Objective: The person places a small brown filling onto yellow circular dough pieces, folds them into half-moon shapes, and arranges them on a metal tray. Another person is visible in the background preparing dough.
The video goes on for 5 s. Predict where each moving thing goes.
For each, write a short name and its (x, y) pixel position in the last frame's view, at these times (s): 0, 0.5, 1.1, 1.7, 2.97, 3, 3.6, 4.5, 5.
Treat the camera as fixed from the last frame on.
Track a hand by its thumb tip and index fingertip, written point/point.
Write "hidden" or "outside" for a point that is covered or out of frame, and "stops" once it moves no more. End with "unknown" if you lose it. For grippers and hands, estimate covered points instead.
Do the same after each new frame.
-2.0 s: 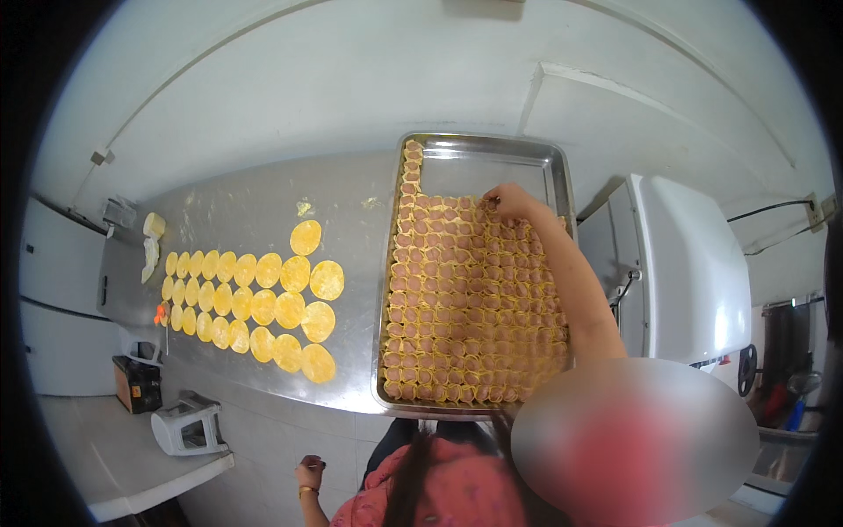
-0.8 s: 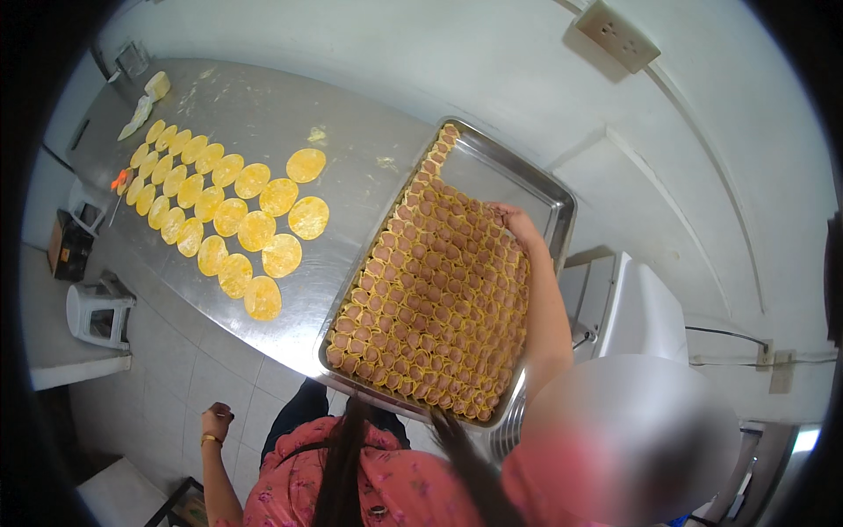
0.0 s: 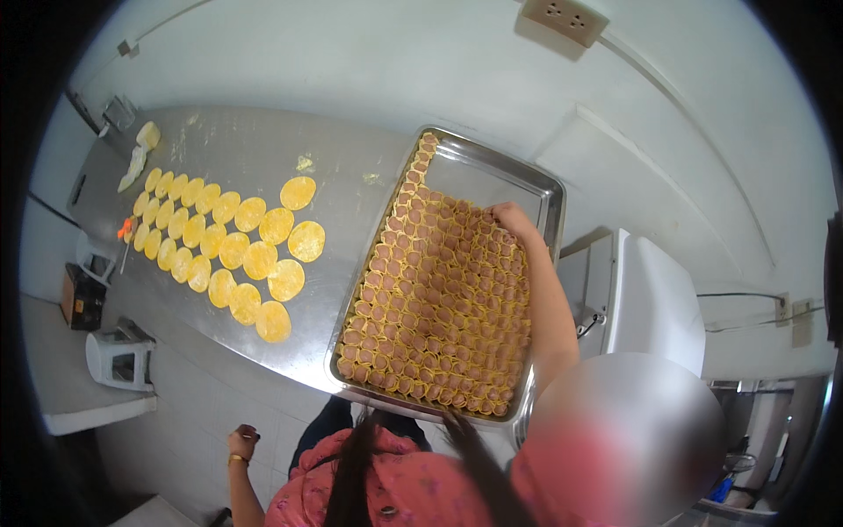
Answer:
metal tray of dumplings: (450, 271) (450, 271) (450, 271) (450, 271) (452, 280) (452, 280) (451, 279) (446, 290) (449, 290)
left hand: (254, 436)/(253, 433) (248, 440)/(245, 435) (249, 438)/(244, 434) (258, 446)/(254, 442) (305, 480)/(302, 479) (312, 488)/(309, 487) (356, 516)/(353, 513) (368, 523)/(363, 521) (372, 515)/(366, 515)
right hand: (492, 208)/(487, 216) (473, 200)/(469, 206) (466, 192)/(461, 197) (478, 174)/(473, 180) (524, 371)/(517, 370) (523, 371)/(517, 371) (499, 387)/(493, 385) (522, 354)/(513, 360) (517, 348)/(516, 350)

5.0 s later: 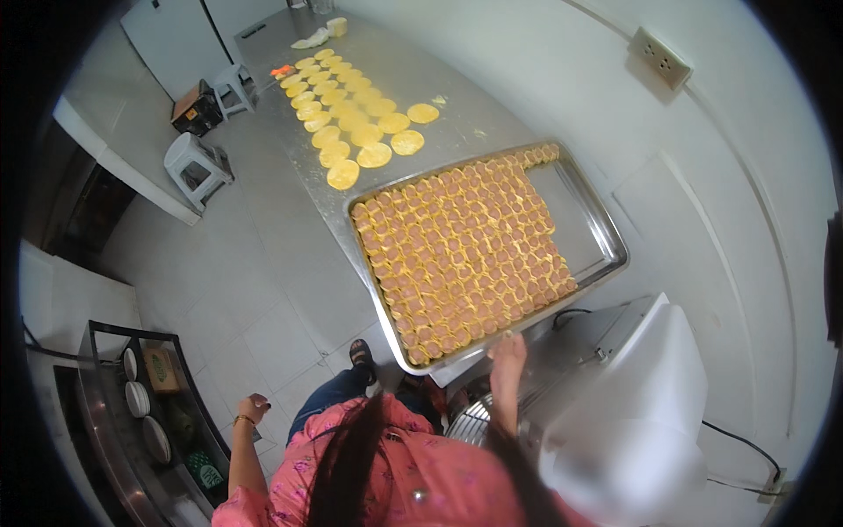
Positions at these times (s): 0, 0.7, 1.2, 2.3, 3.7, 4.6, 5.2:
left hand: (268, 407)/(264, 402) (258, 405)/(254, 400) (285, 278)/(287, 264) (367, 224)/(373, 206) stops
right hand: (505, 335)/(503, 335) (532, 322)/(527, 325) (523, 336)/(518, 333) (518, 354)/(525, 353) (479, 203)/(480, 205) (535, 188)/(536, 189) (571, 208)/(571, 211)

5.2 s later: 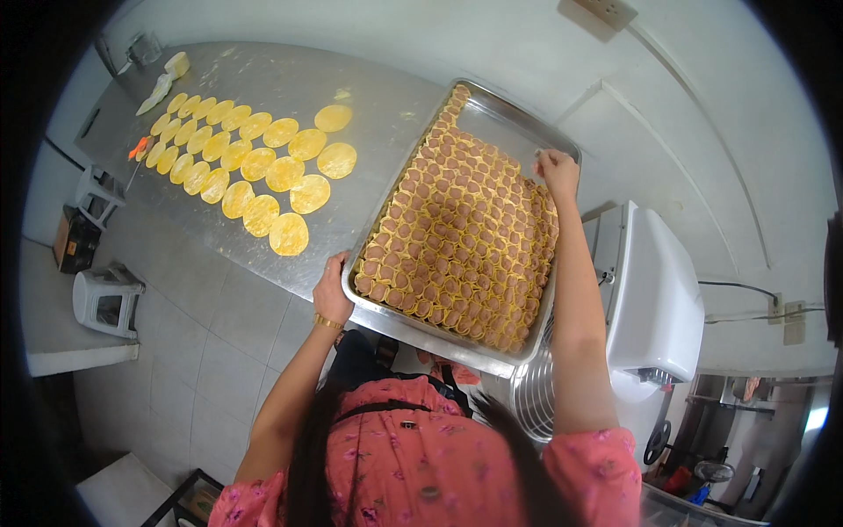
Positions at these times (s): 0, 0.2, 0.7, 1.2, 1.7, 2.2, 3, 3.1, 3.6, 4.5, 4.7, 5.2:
left hand: (351, 275)/(346, 253) (351, 275)/(346, 254) (349, 275)/(345, 255) (354, 276)/(345, 257) (353, 279)/(344, 259) (351, 278)/(344, 262) (352, 279)/(344, 261) (352, 279)/(343, 262) (352, 277)/(342, 258) (332, 261)/(335, 250) stops
right hand: (539, 156)/(537, 157) (524, 167)/(523, 161) (512, 190)/(500, 180) (542, 167)/(538, 159) (520, 168)/(510, 161) (513, 159)/(502, 154) (514, 151)/(503, 153) (517, 159)/(509, 163) (577, 223)/(579, 208) (542, 313)/(554, 300) (542, 313)/(554, 300) (544, 307)/(537, 302)

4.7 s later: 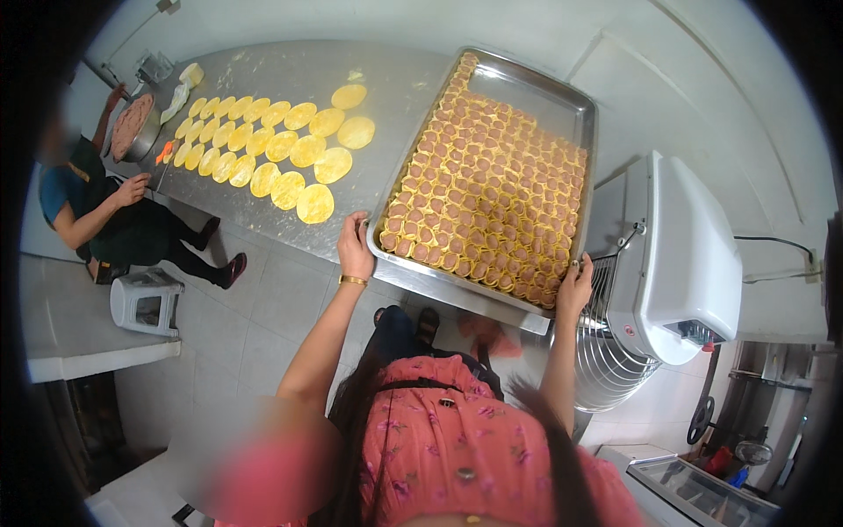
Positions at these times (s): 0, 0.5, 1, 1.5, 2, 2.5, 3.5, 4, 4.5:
left hand: (361, 225)/(362, 215) (360, 226)/(361, 216) (362, 219)/(367, 219) (324, 240)/(334, 235) (269, 260)/(276, 253) (241, 239)/(247, 233) (207, 239)/(210, 233) (223, 253)/(223, 248) (207, 220)/(211, 214)
right hand: (575, 267)/(586, 255) (577, 263)/(570, 258) (576, 265)/(570, 259) (583, 260)/(575, 259) (588, 264)/(598, 247) (426, 257)/(410, 234) (307, 207)/(301, 184) (341, 214)/(349, 184) outside

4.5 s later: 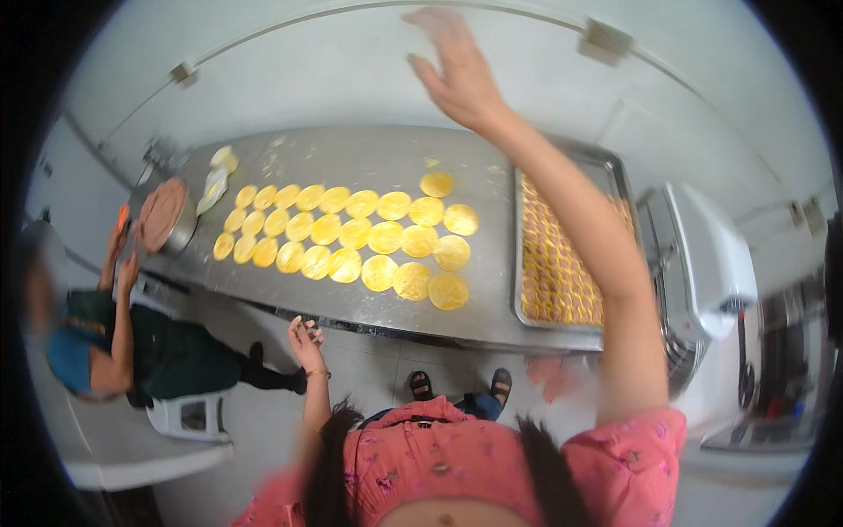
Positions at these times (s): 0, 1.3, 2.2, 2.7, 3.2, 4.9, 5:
left hand: (299, 320)/(299, 314) (304, 298)/(287, 290) (293, 443)/(287, 445) (310, 416)/(300, 416) (324, 400)/(317, 402) (329, 397)/(325, 400) (329, 397)/(325, 400)
right hand: (420, 58)/(416, 17) (495, 301)/(500, 279) (498, 291)/(506, 270) (498, 289)/(513, 271) (500, 297)/(508, 274) stops

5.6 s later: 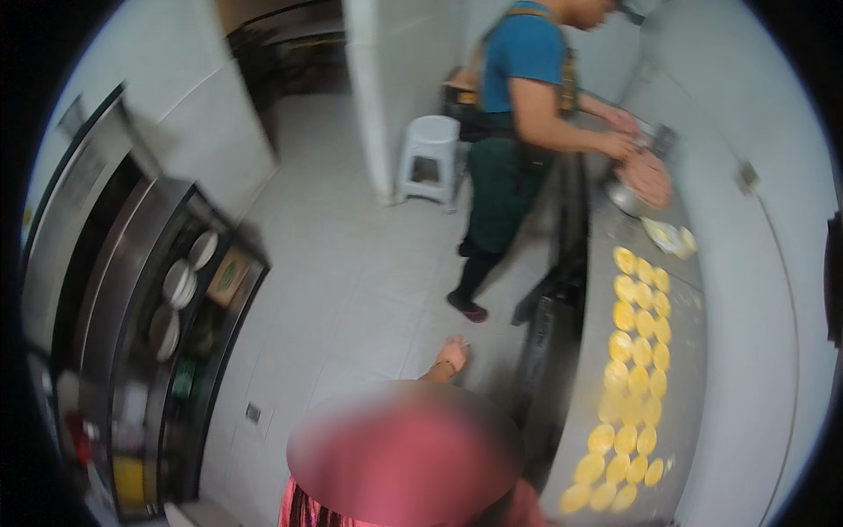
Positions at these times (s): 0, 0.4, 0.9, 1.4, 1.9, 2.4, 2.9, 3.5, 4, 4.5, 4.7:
yellow dough circle: (624, 260) (624, 260) (624, 260) (624, 260) (624, 260) (624, 260) (624, 260) (624, 260) (615, 257) (641, 348) (593, 472)
left hand: (466, 347)/(461, 338) (383, 358)/(375, 354) (378, 360)/(371, 355) (364, 362)/(362, 362) (389, 349)/(385, 346) (440, 337)/(437, 334) (586, 272)/(584, 268) (607, 257)/(595, 253) (603, 247)/(594, 248) (620, 323)/(622, 330) (595, 444)/(592, 449)
right hand: (564, 524)/outside (567, 489)/(585, 489) (568, 488)/(587, 486) (558, 519)/(577, 521) (554, 523)/(576, 526) (551, 526)/outside outside outside outside (579, 503)/(593, 498) (577, 495)/(579, 487)

